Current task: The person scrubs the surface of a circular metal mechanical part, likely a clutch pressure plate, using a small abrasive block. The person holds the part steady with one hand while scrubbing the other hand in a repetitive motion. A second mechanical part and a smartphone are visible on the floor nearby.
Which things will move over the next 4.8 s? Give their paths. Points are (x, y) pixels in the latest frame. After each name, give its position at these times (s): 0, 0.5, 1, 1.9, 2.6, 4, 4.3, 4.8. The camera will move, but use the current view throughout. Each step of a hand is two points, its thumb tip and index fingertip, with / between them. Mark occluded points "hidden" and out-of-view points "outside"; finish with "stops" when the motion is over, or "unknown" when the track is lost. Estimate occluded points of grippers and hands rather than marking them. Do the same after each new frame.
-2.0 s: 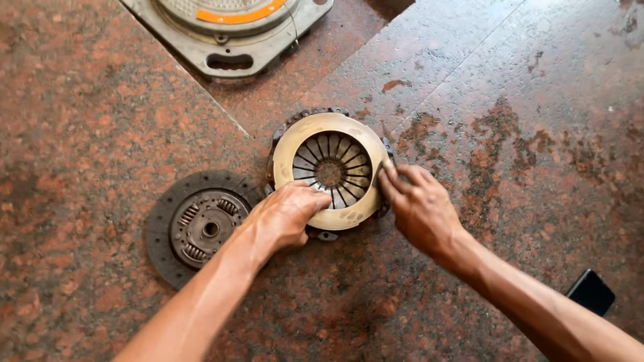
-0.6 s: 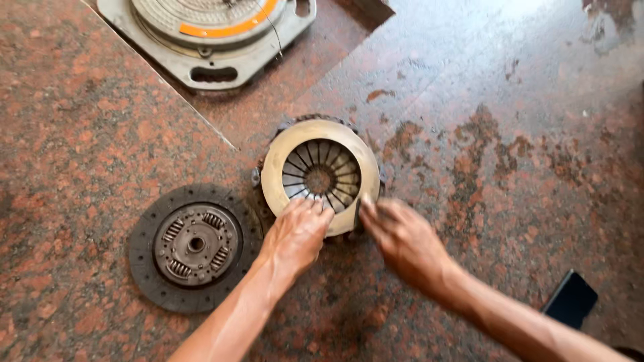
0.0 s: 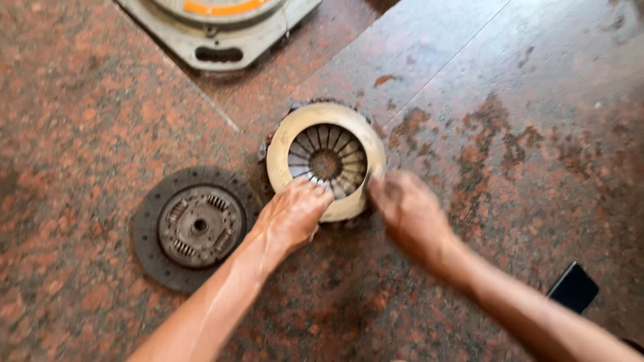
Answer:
small dark piece of sandpaper: (369, 186) (368, 173) (368, 186) (374, 161) (375, 156) (370, 172) (368, 168) (366, 195)
left hand: (311, 211)/(325, 201) (341, 232)/(340, 192) (332, 227)/(333, 204) (305, 209)/(321, 201) (297, 210)/(323, 199) (320, 229)/(331, 208) (333, 247)/(326, 205) (317, 221)/(329, 201)
right hand: (393, 194)/(375, 172) (388, 198)/(374, 166) (394, 203)/(373, 172) (404, 192)/(379, 160) (404, 187)/(376, 156) (411, 222)/(374, 170) (399, 223)/(371, 166) (407, 233)/(371, 187)

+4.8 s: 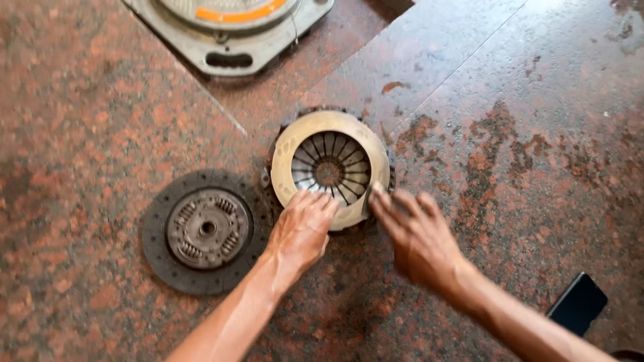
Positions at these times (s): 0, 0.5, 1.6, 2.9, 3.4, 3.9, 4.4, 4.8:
small dark piece of sandpaper: (370, 198) (385, 168) (368, 201) (392, 204) (397, 167) (386, 193) (389, 170) (387, 197)
left hand: (321, 223)/(333, 204) (323, 226)/(333, 202) (321, 224)/(333, 199) (319, 230)/(331, 204) (321, 229)/(335, 202) (319, 218)/(334, 202) (303, 212)/(318, 198) (351, 236)/(339, 201)
right hand: (410, 236)/(375, 190) (417, 215)/(387, 169) (402, 235)/(372, 190) (413, 218)/(379, 190) (412, 205)/(385, 171) (398, 224)/(377, 185) (407, 215)/(385, 172) (399, 220)/(378, 182)

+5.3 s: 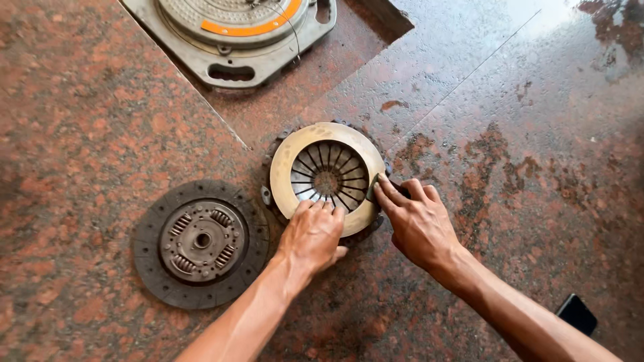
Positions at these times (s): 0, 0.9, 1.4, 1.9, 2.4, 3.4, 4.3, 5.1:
small dark piece of sandpaper: (388, 188) (377, 195) (380, 199) (386, 205) (377, 198) (389, 221) (378, 213) (376, 191)
left hand: (341, 256)/(332, 223) (329, 256)/(321, 220) (332, 255)/(323, 221) (331, 260)/(326, 203) (325, 247)/(328, 213) (314, 255)/(322, 221) stops
right hand: (407, 222)/(380, 189) (407, 226)/(376, 196) (408, 231)/(380, 193) (403, 219)/(374, 195) (405, 214)/(370, 197) (398, 230)/(367, 217) (401, 221)/(365, 210) (403, 205)/(373, 193)

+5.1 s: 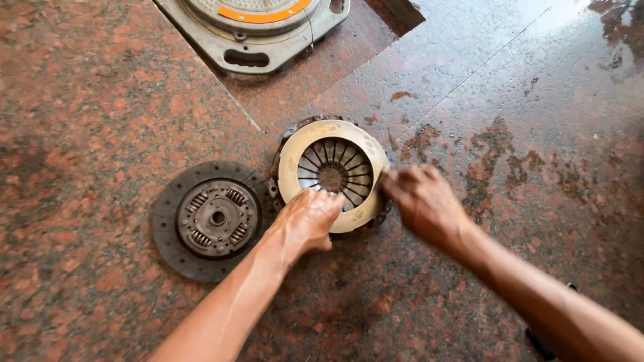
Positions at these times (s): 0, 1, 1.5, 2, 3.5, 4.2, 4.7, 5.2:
round metal clutch pressure plate: (332, 176) (334, 169) (333, 169) (334, 168) (333, 163) (334, 163) (333, 156) (340, 161)
small dark piece of sandpaper: (386, 181) (407, 179) (406, 164) (394, 195) (400, 194) (400, 196) (408, 172) (410, 168)
left hand: (325, 245)/(330, 213) (342, 236)/(342, 184) (340, 234)/(343, 185) (345, 230)/(347, 181) (351, 230)/(352, 180) (356, 216)/(361, 175) (357, 229)/(356, 179) (345, 231)/(354, 183)
right hand: (413, 196)/(383, 183) (400, 209)/(386, 171) (390, 204)/(384, 158) (376, 241)/(369, 183) (384, 241)/(377, 185) (380, 231)/(378, 186) (398, 203)/(389, 158) (403, 208)/(390, 157)

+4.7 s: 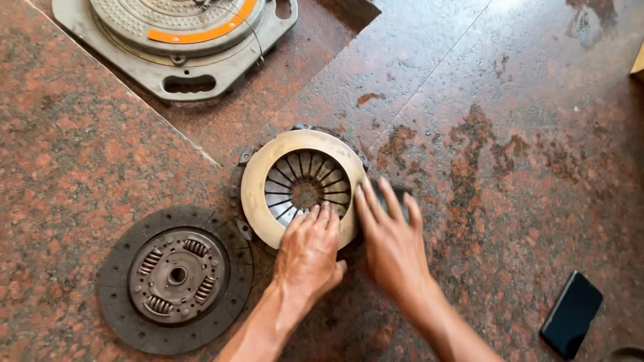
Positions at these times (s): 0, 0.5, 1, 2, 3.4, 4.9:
round metal clutch pressure plate: (304, 191) (312, 195) (313, 192) (311, 194) (314, 185) (316, 186)
small dark piece of sandpaper: (387, 199) (389, 194) (396, 224) (390, 214) (394, 192) (394, 220)
left hand: (342, 267)/(333, 212) (329, 273)/(332, 218) (325, 273)/(333, 216) (345, 270)/(338, 204) (347, 249)/(343, 203) (342, 250)/(343, 208)
right hand: (382, 234)/(364, 187) (388, 239)/(365, 185) (382, 256)/(370, 210) (375, 256)/(363, 204) (391, 231)/(374, 182) (380, 257)/(367, 211)

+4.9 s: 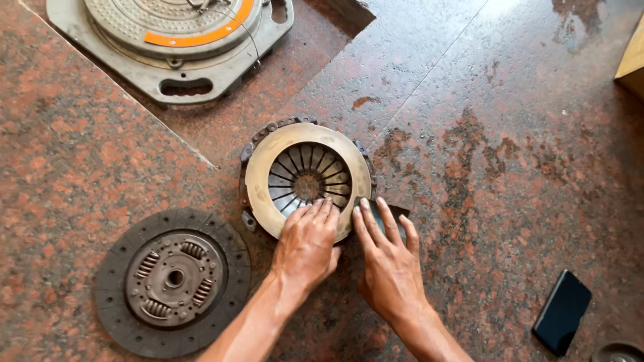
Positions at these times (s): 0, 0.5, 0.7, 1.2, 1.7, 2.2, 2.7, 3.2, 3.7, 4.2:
round metal clutch pressure plate: (308, 183) (307, 180) (309, 184) (309, 184) (318, 172) (311, 173) (307, 181) stops
small dark piece of sandpaper: (384, 214) (381, 183) (387, 215) (383, 193) (394, 190) (384, 211) (386, 182) (379, 220) (384, 186) (386, 203)
left hand: (334, 245)/(334, 204) (338, 246)/(336, 209) (339, 243)/(339, 209) (336, 251)/(334, 212) (328, 251)/(334, 196) (345, 247)/(336, 201) (348, 246)/(333, 203) (330, 253)/(323, 214) (326, 256)/(324, 214) (327, 258)/(326, 213)
right hand: (372, 251)/(358, 206) (378, 227)/(365, 172) (376, 255)/(361, 206) (372, 235)/(363, 182) (377, 236)/(370, 182) (370, 248)/(361, 201) (370, 223)/(365, 175) (372, 261)/(355, 212) (381, 230)/(364, 176) (387, 244)/(366, 193)

